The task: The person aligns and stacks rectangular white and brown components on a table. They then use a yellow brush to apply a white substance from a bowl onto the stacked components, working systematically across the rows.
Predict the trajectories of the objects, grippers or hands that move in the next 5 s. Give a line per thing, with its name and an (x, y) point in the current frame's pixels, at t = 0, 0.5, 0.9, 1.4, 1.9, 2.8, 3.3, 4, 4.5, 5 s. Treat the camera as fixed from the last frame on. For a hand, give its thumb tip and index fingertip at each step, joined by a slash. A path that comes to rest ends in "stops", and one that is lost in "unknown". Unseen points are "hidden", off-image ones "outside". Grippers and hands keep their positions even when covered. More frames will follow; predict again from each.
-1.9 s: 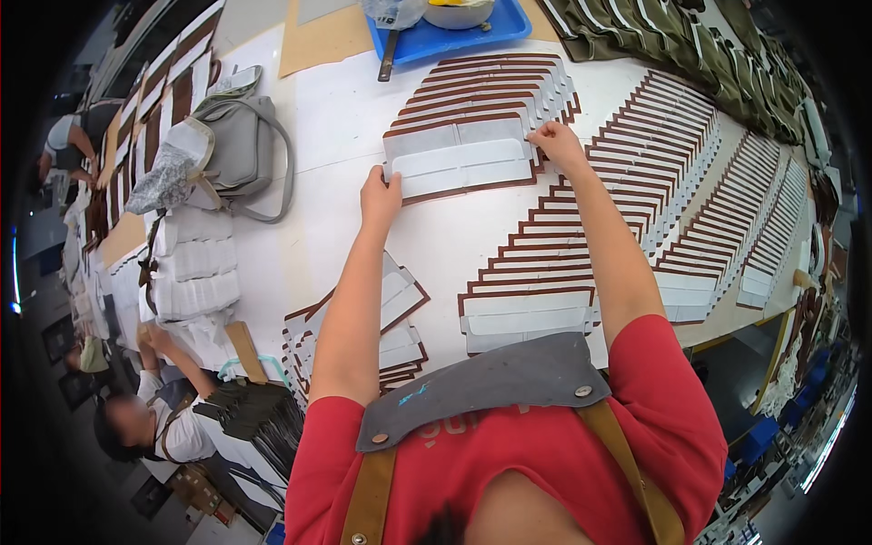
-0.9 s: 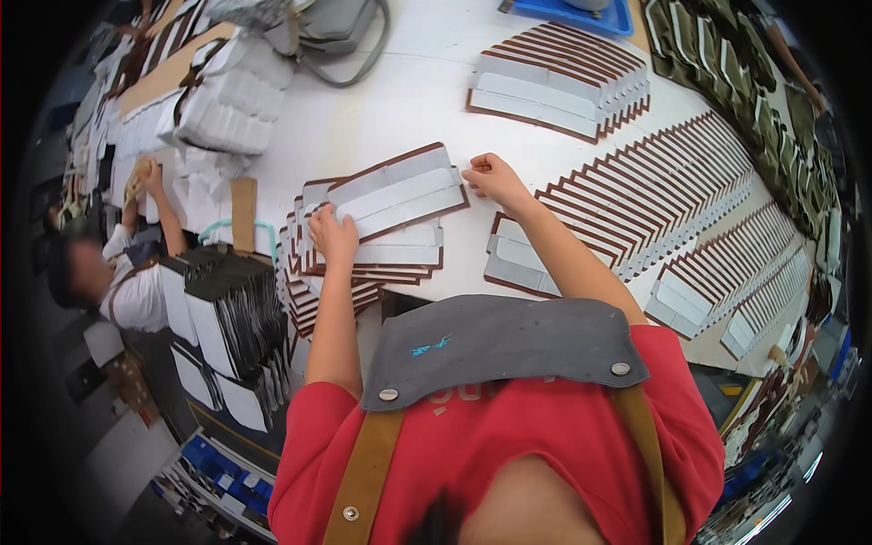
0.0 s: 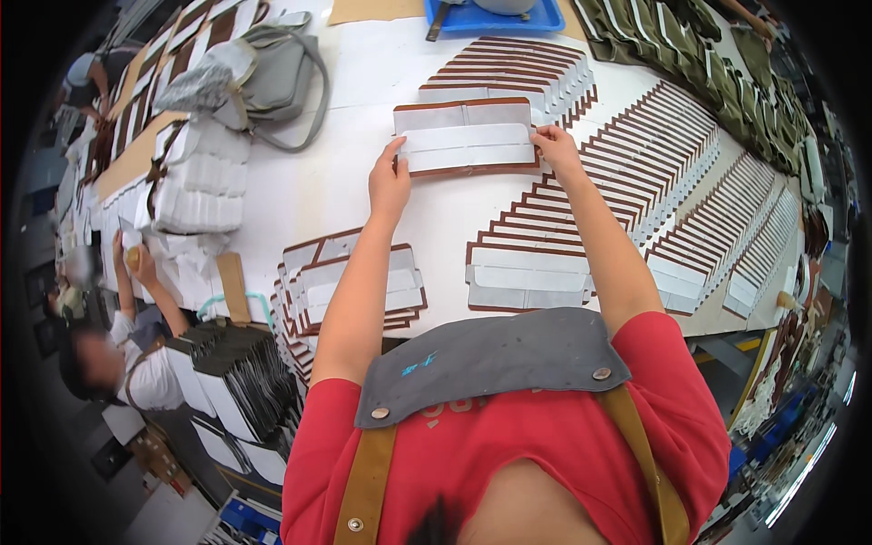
white panels with brown edges: (381, 283) (381, 283) (381, 283) (381, 283) (367, 282) (395, 226) (402, 223) (388, 253) stops
left hand: (403, 161)/(402, 140) (414, 147)/(417, 134) (413, 143)/(416, 133) (405, 144)/(402, 135) (326, 301)/(309, 291) (352, 270)/(348, 264) (357, 276)/(352, 276) (338, 283)/(331, 286) stops
right hand: (530, 134)/(531, 134) (538, 133)/(543, 137) (537, 133)/(542, 137) (557, 122)/(564, 129) (423, 260)/(431, 247) (446, 203)/(450, 200) (455, 202)/(456, 200) (436, 230)/(448, 228) (435, 225)/(450, 226) (428, 210)/(435, 186)

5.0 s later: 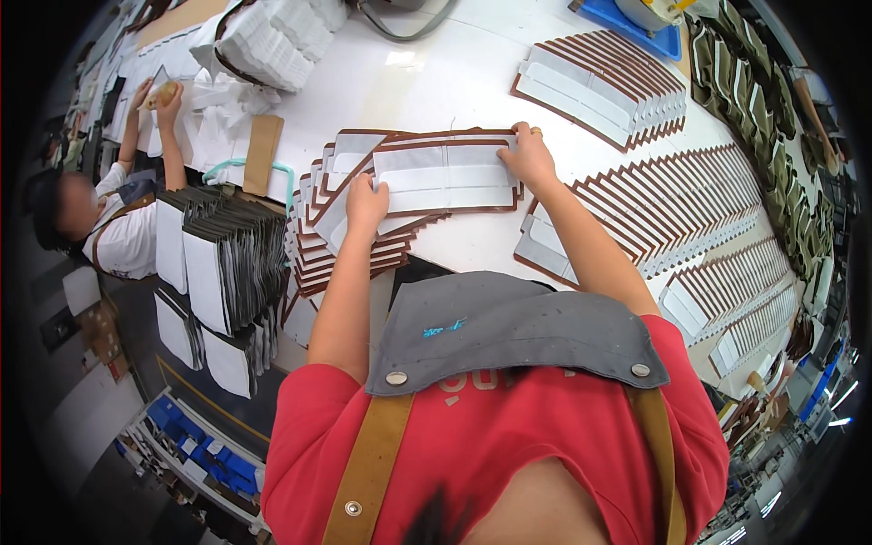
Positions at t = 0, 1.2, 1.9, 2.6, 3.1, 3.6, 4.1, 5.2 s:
white panels with brown edges: (444, 177) (461, 184) (557, 110) (556, 108) (559, 105) (559, 105) hidden hidden
white panel with brown edges: (334, 221) (334, 221) (334, 221) (334, 221) (431, 181) (468, 150) (546, 112) (547, 108)
white panels with brown edges: hidden hidden hidden hidden hidden (393, 209) (393, 209) (378, 196)
left hand: (383, 184)/(371, 190) (395, 194)/(383, 182) (500, 88)/(487, 79) (498, 85)/(486, 71) (369, 207)/(348, 186) (388, 161)/(381, 150) (480, 91)/(472, 90) (343, 226)/(319, 213)
right hand: (503, 151)/(518, 132) (528, 173)/(524, 173) (613, 122)/(615, 129) (614, 120)/(620, 131) (496, 166)/(505, 158) (533, 157)/(531, 156) (593, 137)/(595, 142) (450, 169)/(463, 149)

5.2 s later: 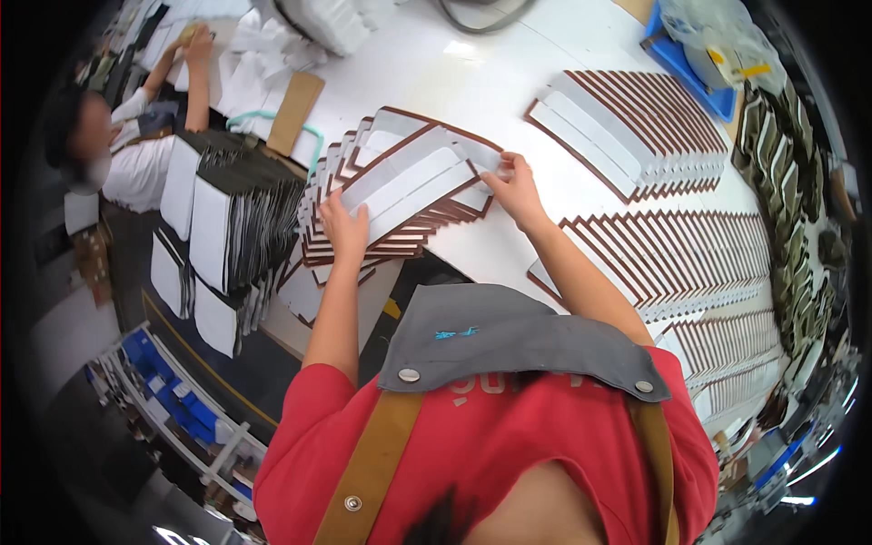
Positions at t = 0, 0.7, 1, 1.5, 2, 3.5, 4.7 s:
white panels with brown edges: (406, 184) (409, 188) (424, 167) (421, 165) (420, 166) (542, 144) (567, 142)
left hand: (362, 204)/(340, 186) (364, 201)/(331, 185) (363, 151)/(359, 149) (361, 147)/(358, 144) (361, 148)/(356, 140) (491, 106)/(489, 102) (514, 105)/(507, 98)
right hand: (484, 173)/(501, 155) (477, 174)/(478, 166) (493, 181)/(493, 189) (504, 162)/(517, 155) (504, 153)/(511, 154) (610, 173)/(604, 181) (623, 167)/(629, 176)

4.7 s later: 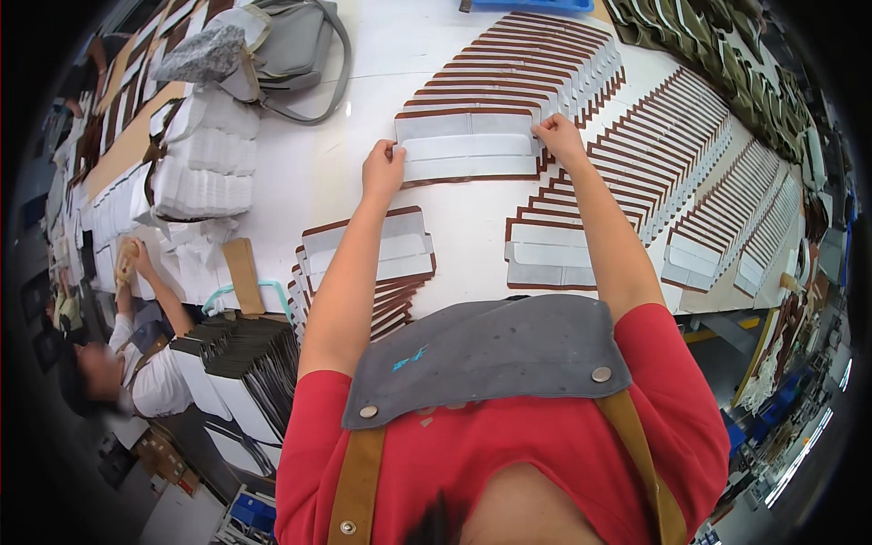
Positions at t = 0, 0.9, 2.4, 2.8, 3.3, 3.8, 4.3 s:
white panels with brown edges: (388, 245) (388, 245) (389, 230) (392, 243) (380, 245) (378, 244) (371, 236)
left hand: (403, 150)/(394, 147) (375, 161)/(362, 155) (331, 281)/(314, 272) (332, 277)/(324, 271) (324, 276)/(316, 271) stops
right hand: (532, 128)/(542, 132) (505, 136)/(515, 134) (432, 234)/(433, 236) (444, 245)/(444, 243) (446, 257)/(450, 254) (426, 251)/(432, 238) (419, 235)/(419, 218)

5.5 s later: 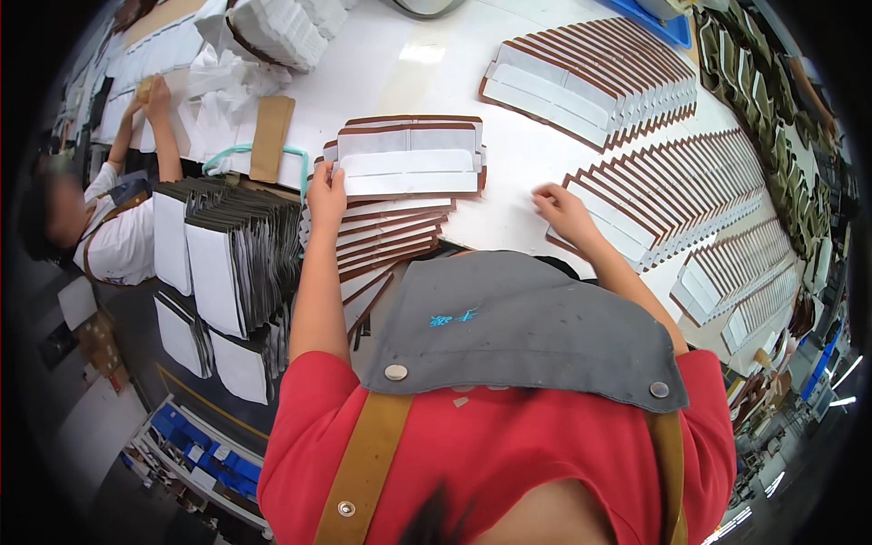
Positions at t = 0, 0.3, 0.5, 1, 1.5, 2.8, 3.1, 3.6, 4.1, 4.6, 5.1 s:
white panels with brown edges: (409, 162) (407, 160) (407, 162) (405, 163) (406, 164) (491, 139) (513, 128) (524, 115) stops
left hand: (340, 171)/(336, 165) (339, 168)/(334, 164) (338, 167)/(335, 162) (338, 170)/(334, 165) (341, 170)/(337, 165) (360, 120)/(372, 120) (436, 100)/(438, 95) (463, 84)/(459, 81) (462, 86)/(457, 84) (461, 81)/(454, 80) (457, 81)/(450, 81)
right hand: (538, 199)/(536, 199) (480, 167)/(489, 159) (482, 164)/(492, 149) (481, 162)/(491, 145) (473, 132)/(479, 118) (573, 140)/(568, 137) (587, 134)/(579, 137) (588, 122)/(594, 130) stops

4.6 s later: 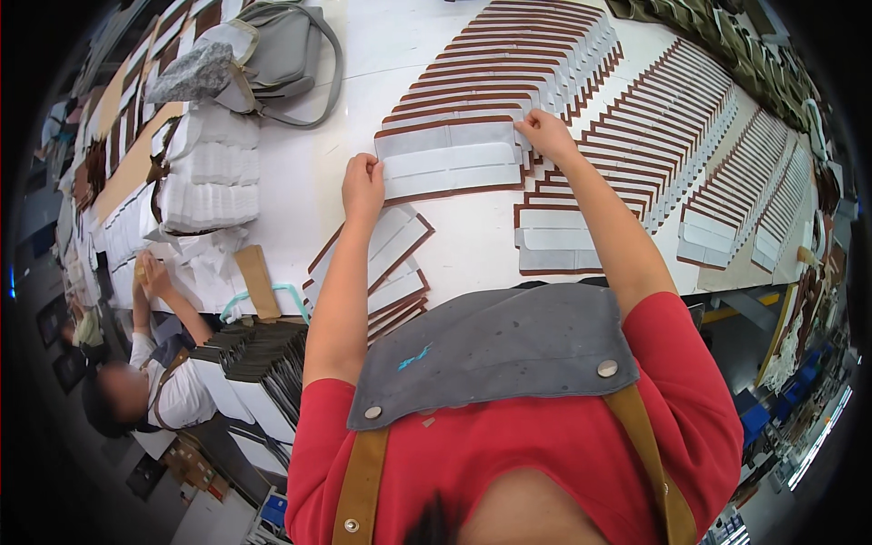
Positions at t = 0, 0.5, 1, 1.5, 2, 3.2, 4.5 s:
white panel with brown edges: (388, 241) (388, 241) (388, 241) (388, 241) (388, 241) (375, 246) (439, 165)
left hand: (379, 163)/(374, 165) (377, 164)/(372, 165) (379, 161)/(375, 161) (433, 154)/(436, 135) (478, 162)/(485, 145) (324, 253)/(299, 246) (372, 169)/(360, 159)
right hand: (516, 125)/(530, 132) (516, 125)/(530, 132) (516, 125)/(529, 131) (516, 110)/(526, 117) (544, 156)/(547, 155) (474, 236)/(472, 223) (502, 160)/(512, 161)

